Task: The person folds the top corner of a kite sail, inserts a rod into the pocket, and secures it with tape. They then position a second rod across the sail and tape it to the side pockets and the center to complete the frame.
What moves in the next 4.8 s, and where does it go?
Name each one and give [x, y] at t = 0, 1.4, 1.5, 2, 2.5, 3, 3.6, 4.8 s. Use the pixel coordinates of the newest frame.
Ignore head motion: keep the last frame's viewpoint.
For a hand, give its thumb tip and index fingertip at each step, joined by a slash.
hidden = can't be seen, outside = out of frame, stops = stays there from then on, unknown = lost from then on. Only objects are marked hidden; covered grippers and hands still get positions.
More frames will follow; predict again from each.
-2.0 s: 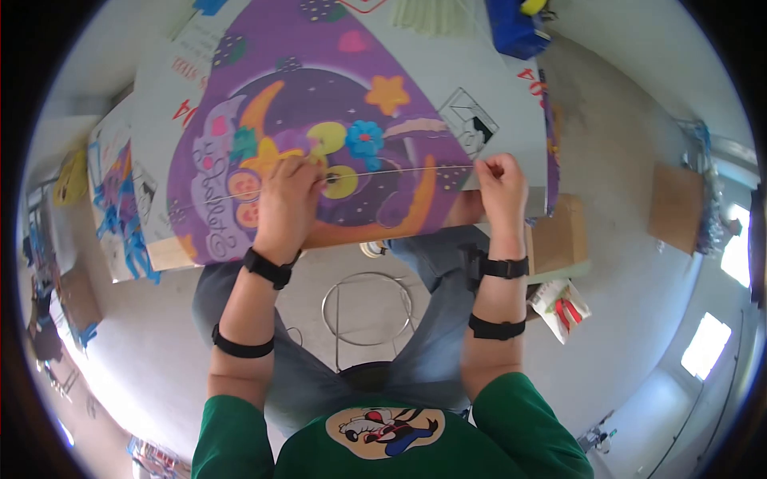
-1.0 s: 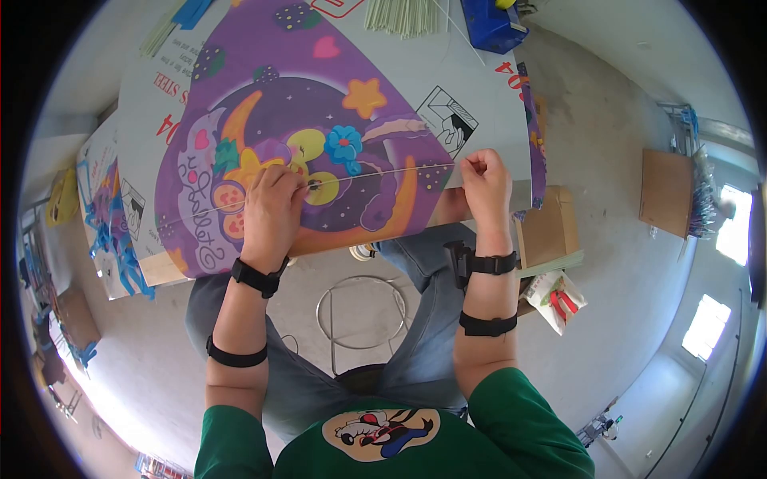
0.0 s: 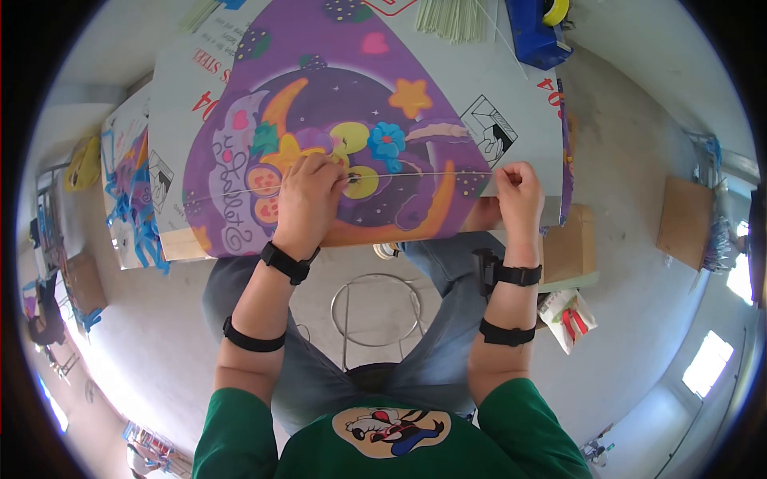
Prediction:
thin pale kite rod: hidden [183, 6] outside outside [148, 58] [198, 389] [597, 400] [620, 375]
long strip of clear tape: hidden hidden hidden hidden [562, 45] [568, 47] [589, 288] [584, 290]
left hand: [341, 184]/[341, 177] [180, 44]/[179, 47] [180, 41]/[177, 43] [166, 52]/[160, 55] [129, 224]/[132, 229] [264, 374]/[262, 370] [503, 365]/[502, 356] [535, 342]/[535, 336]
right hand: [500, 171]/[503, 174] [504, 165]/[508, 168] [504, 162]/[507, 164] [531, 153]/[531, 155] [571, 46]/[573, 46] [576, 48]/[577, 54] [558, 351]/[556, 351] [549, 352]/[543, 353]

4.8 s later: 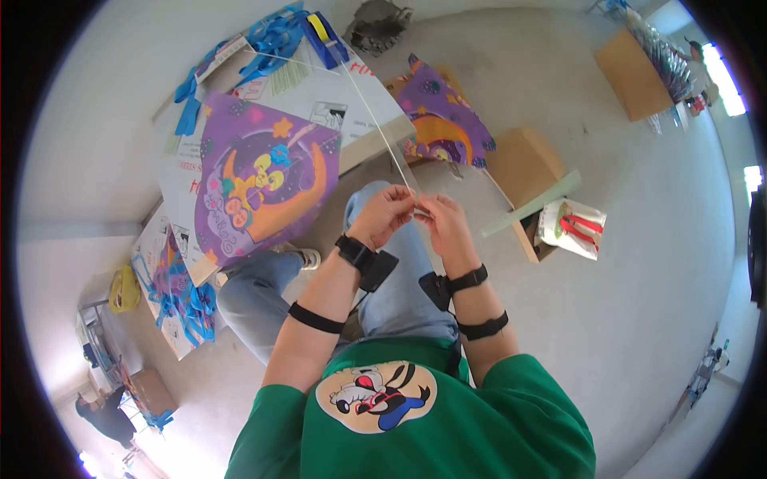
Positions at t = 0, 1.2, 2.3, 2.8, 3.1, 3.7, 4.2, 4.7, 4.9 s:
thin pale kite rod: [376, 126] [327, 127] [178, 172] stops
long strip of clear tape: [386, 132] [372, 110] [378, 112] [386, 121] [378, 115] [346, 125] [242, 257] [211, 312] [212, 316]
left hand: [411, 197]/[412, 195] [319, 217]/[317, 217] [181, 200]/[180, 202] [294, 77]/[296, 82] [334, 50]/[333, 58] [242, 73]/[239, 71] [125, 291]/[123, 282] [133, 376]/[135, 375] [140, 373]/[140, 372]
right hand: [424, 196]/[422, 200] [449, 176]/[447, 175] [442, 192]/[441, 194] [436, 206]/[437, 207] [436, 206]/[438, 207] [469, 214]/[472, 213] [414, 222]/[411, 216] [369, 208]/[369, 205] [365, 207]/[364, 206]

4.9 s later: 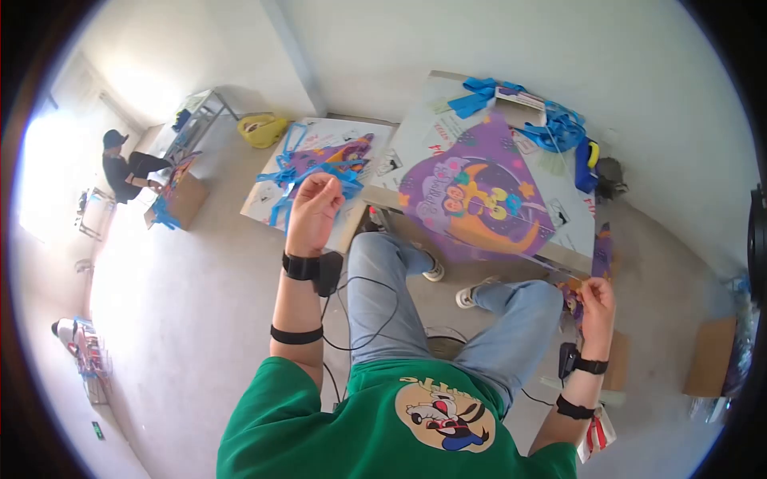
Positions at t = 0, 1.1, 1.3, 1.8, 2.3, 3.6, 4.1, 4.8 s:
long strip of clear tape: [473, 239] [497, 241] [498, 236] [500, 214] [491, 210] stops
left hand: [329, 184]/[328, 183] [388, 205]/[389, 199] [392, 198]/[392, 193] [412, 181]/[413, 180] [423, 183]/[417, 175] stops
right hand: [584, 285]/[585, 284] [603, 266]/[604, 264] [601, 257]/[601, 257] [587, 236]/[590, 234] [573, 231]/[577, 231] [570, 236]/[576, 234] stops

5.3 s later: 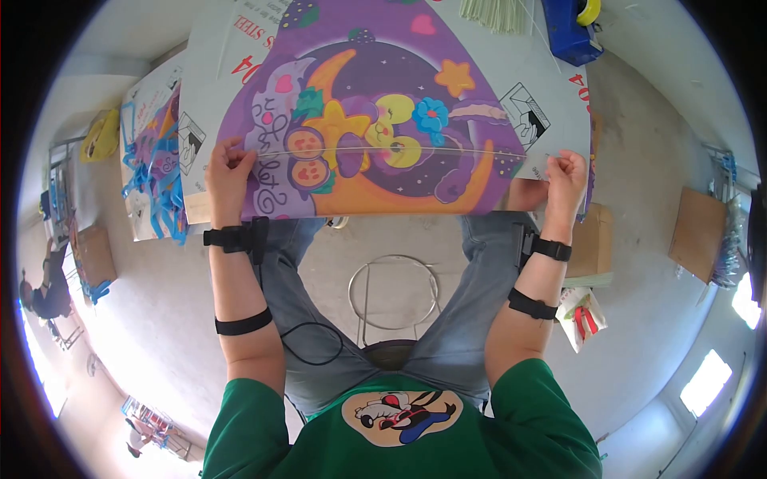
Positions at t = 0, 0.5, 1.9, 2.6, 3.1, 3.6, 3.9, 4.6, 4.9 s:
long strip of clear tape: [391, 150] [392, 149] [387, 149] [388, 150] [386, 149] [397, 148] [400, 149] [410, 151] [407, 149]
left hand: [251, 154]/[239, 141] [252, 154]/[240, 139] [252, 155]/[241, 141] [255, 154]/[242, 143] [250, 156]/[241, 145] [255, 149]/[240, 144] [246, 149]/[238, 144] [472, 184]/[478, 151] [519, 185]/[528, 150]

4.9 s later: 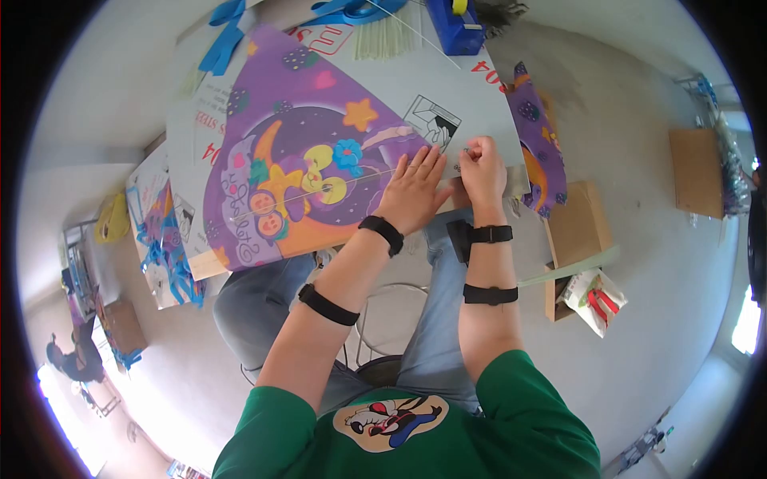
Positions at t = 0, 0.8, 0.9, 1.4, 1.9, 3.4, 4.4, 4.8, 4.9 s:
purple cartoon kite sail: [307, 158] [297, 160] [287, 167] outside outside [250, 152] [234, 176] [221, 184] [221, 184]
thin pale kite rod: [316, 192] [313, 190] [301, 191] outside outside [261, 150] [257, 166] [249, 168] [249, 168]
long strip of clear tape: [332, 187] [322, 191] [309, 192] outside outside [271, 165] [270, 176] [261, 171] [261, 171]
left hand: [439, 187]/[438, 152] [271, 202]/[250, 180] [260, 204]/[242, 181] outside [334, 410]/[341, 389] [205, 242]/[209, 234] [304, 230]/[292, 201] [299, 226]/[286, 196] [298, 227]/[284, 198]
right hand: [462, 153]/[471, 145] [449, 144]/[457, 136] [436, 147]/[444, 134] unknown

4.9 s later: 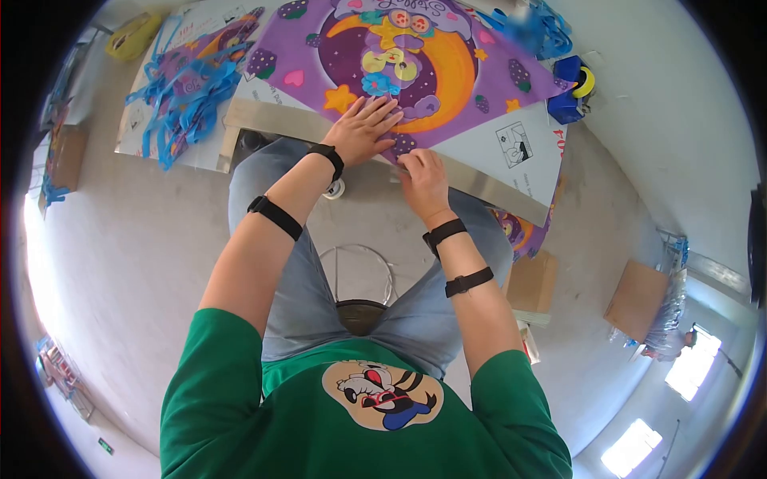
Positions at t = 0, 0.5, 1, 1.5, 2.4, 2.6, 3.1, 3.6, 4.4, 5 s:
purple cartoon kite sail: [398, 55] [398, 55] [398, 55] [398, 55] [398, 55] [398, 55] [398, 55] [400, 62] [436, 58] [430, 54]
long strip of clear tape: [399, 79] [394, 83] [394, 83] [395, 82] [397, 79] [397, 79] [398, 77] [399, 73] [408, 66] [399, 64]
left hand: [392, 142]/[400, 112] [371, 140]/[387, 125] [369, 150]/[383, 138] [373, 158]/[385, 150] [375, 165]/[392, 158] [376, 165]/[394, 155] [376, 162]/[395, 144] [379, 169]/[398, 153] [375, 163]/[396, 149] [384, 124]/[386, 95]
right hand: [405, 174]/[403, 162] [399, 168]/[403, 165] [401, 164]/[406, 162] [402, 162]/[406, 162] [401, 162]/[408, 156] [402, 161]/[412, 151] [402, 149]/[413, 147] [400, 167]/[409, 153] [423, 186]/[429, 160] [587, 128]/[581, 128]

